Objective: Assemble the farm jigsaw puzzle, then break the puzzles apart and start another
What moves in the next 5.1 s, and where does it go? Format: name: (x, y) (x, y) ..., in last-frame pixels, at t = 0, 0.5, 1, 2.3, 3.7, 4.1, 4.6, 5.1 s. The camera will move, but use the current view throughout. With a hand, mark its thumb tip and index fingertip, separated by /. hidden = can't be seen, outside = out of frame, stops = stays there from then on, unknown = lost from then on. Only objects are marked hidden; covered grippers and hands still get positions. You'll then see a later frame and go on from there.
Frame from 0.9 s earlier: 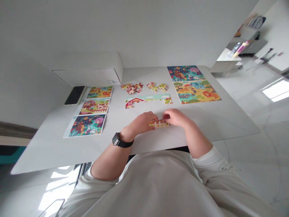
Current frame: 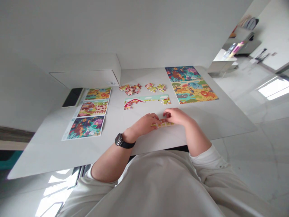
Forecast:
left hand: (156, 127)/(162, 126) (155, 127)/(161, 126) (155, 127)/(162, 126) (136, 121)/(137, 115) (124, 97)/(120, 107) (123, 97)/(118, 107) (126, 98)/(121, 108) (128, 98)/(122, 108)
right hand: (164, 121)/(163, 117) (168, 115)/(168, 115) (170, 125)/(167, 121) (170, 124)/(169, 123) (158, 103)/(156, 103) (140, 92)/(141, 92) (138, 95)/(140, 94) (146, 93)/(145, 92)

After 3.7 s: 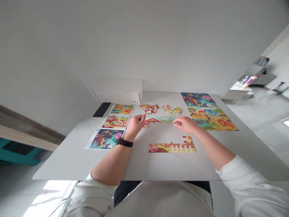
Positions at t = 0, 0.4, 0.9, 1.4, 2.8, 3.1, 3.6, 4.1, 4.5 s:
pink and brown pig puzzle piece: hidden hidden (156, 110) (159, 110) (163, 130) (162, 130) (162, 132) (157, 138) (145, 146)
left hand: (145, 116)/(140, 124) (144, 116)/(139, 124) (147, 117)/(141, 125) (149, 118)/(142, 125) (163, 133)/(160, 124) (163, 132)/(159, 126) (162, 130)/(159, 128) (157, 136)/(155, 133) (148, 145)/(145, 141)
right hand: (174, 125)/(172, 125) (157, 112)/(158, 111) (155, 114)/(156, 113) (162, 113)/(162, 112) (164, 128)/(166, 128) (164, 130)/(164, 127) (164, 129)/(163, 127) (160, 135)/(160, 133) (162, 138)/(159, 135)

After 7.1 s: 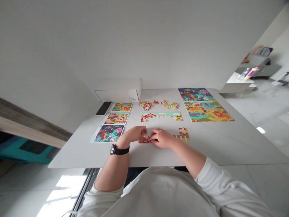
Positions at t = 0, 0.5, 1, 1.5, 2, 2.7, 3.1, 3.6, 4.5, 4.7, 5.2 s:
yellow-green animal puzzle piece: hidden hidden hidden hidden hidden hidden hidden (144, 105) (142, 100) (146, 101) (152, 116)
left hand: (147, 141)/(145, 134) (144, 130)/(145, 133) (138, 109)/(140, 112) (145, 105)/(144, 103) (144, 107)/(144, 102) (148, 105)/(148, 100) (150, 102)/(150, 99) (147, 109)/(147, 105) (141, 101)/(138, 100) (144, 103)/(141, 103) (151, 116)/(148, 116)
right hand: (151, 142)/(147, 142) (152, 142)/(148, 141) (166, 123)/(162, 122) (167, 122)/(162, 119) (164, 123)/(160, 121) (164, 124)/(160, 123) (164, 124)/(160, 123) (164, 124)/(160, 124) (165, 123)/(160, 123) (166, 121)/(162, 119) (155, 115)/(154, 113)

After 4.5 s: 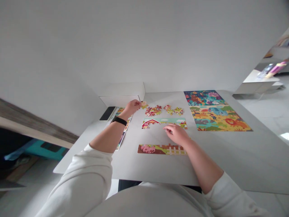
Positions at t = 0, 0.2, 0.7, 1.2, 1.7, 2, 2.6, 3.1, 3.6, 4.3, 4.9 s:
yellow-green animal puzzle piece: (144, 105) (147, 107) (151, 124) (154, 127) (151, 129) (150, 132) (144, 139) stops
left hand: (143, 106)/(140, 106) (145, 109)/(142, 109) (151, 124)/(149, 123) (142, 118)/(139, 122) (150, 128)/(150, 125) (148, 131)/(148, 128) (142, 138)/(143, 136) (143, 139)/(142, 137) (143, 139)/(143, 137) (147, 145)/(145, 137) (147, 138)/(143, 137)
right hand: (167, 130)/(163, 130) (169, 128)/(164, 126) (155, 123)/(155, 120) (156, 126)/(159, 125) (154, 128)/(157, 127) (152, 132)/(154, 130) (151, 139)/(147, 137) (151, 140)/(147, 137) (155, 142)/(146, 144) (153, 143)/(147, 146) (153, 144)/(147, 146)

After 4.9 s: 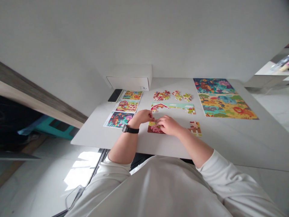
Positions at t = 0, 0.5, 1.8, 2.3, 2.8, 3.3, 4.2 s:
left hand: (155, 121)/(151, 119) (152, 122)/(150, 118) (155, 100)/(154, 98) (151, 94)/(149, 91) (156, 95)/(158, 89) (154, 101)/(156, 95) (151, 99)/(150, 95)
right hand: (161, 126)/(154, 127) (160, 125)/(154, 126) (163, 119)/(158, 117) (164, 118)/(159, 117) (171, 109)/(166, 107) (161, 104)/(159, 99) (161, 97)/(160, 96)

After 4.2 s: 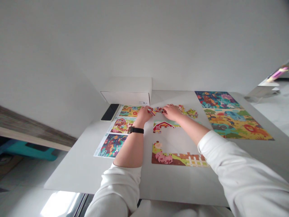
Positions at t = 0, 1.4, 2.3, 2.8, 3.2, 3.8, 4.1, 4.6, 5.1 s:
red barn puzzle piece: (162, 111) (159, 110) (173, 121) (171, 129) (171, 128) (168, 128) (164, 130) (158, 136) (157, 136)
left hand: (152, 115)/(152, 110) (155, 114)/(157, 108) (165, 112)/(163, 109) (173, 132)/(168, 129) (171, 130)/(166, 131) (167, 128)/(164, 131) (162, 131)/(159, 134) (155, 137)/(153, 137) (155, 137)/(152, 137)
right hand: (163, 113)/(162, 111) (161, 112)/(157, 108) (177, 122)/(176, 119) (176, 130)/(174, 128) (176, 129)/(174, 124) (175, 133)/(171, 129) (169, 135)/(165, 132) (163, 140)/(158, 138) (163, 142)/(157, 138)

